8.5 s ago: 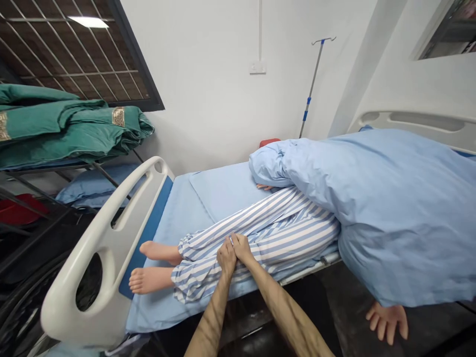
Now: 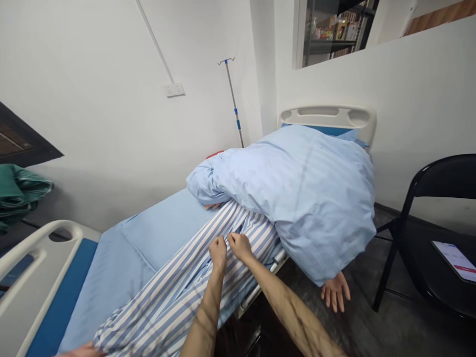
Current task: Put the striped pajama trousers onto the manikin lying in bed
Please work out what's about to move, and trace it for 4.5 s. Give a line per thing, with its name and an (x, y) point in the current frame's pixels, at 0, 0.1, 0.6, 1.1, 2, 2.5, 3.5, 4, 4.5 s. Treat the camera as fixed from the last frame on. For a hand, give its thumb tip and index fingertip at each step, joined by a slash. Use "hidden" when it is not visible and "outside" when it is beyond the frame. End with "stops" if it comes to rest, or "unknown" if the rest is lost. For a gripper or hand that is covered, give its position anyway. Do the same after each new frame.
blue and white striped pajama trousers: (199, 275) (198, 275) (195, 272) (195, 273) (210, 257) (204, 267) (209, 268) (204, 274) (193, 284)
left hand: (221, 237)/(224, 246) (220, 226)/(222, 236) (231, 235)/(236, 244) (234, 236)/(237, 245) unknown
right hand: (229, 235)/(229, 245) (231, 232)/(232, 244) (232, 230)/(236, 240) (228, 224)/(233, 235) (237, 224)/(237, 234) (234, 219)/(239, 230) (251, 220)/(251, 226) (243, 226)/(245, 232) (106, 346)/outside

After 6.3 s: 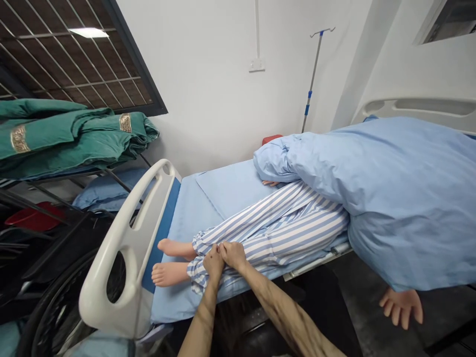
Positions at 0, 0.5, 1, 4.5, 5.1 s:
blue and white striped pajama trousers: (269, 230) (269, 232) (265, 237) (263, 238) (266, 235)
right hand: (222, 247)/(223, 253) (228, 235)/(230, 248) (229, 236)/(228, 248) (260, 212)/(265, 222) (266, 219)/(267, 230)

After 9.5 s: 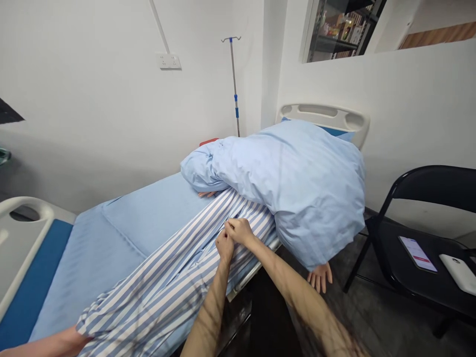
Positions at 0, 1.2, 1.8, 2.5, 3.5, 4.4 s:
blue and white striped pajama trousers: (190, 270) (191, 266) (193, 271) (200, 259) (196, 264) (194, 268)
left hand: (232, 228)/(232, 237) (235, 223)/(239, 227) (236, 222)/(240, 229) (188, 246)/(192, 257) (107, 325)/(119, 321) (114, 316)/(124, 319)
right hand: (226, 223)/(230, 232) (238, 213)/(241, 223) (243, 204)/(247, 212) (246, 210)/(248, 219) (95, 332)/(108, 341) (112, 313)/(119, 327)

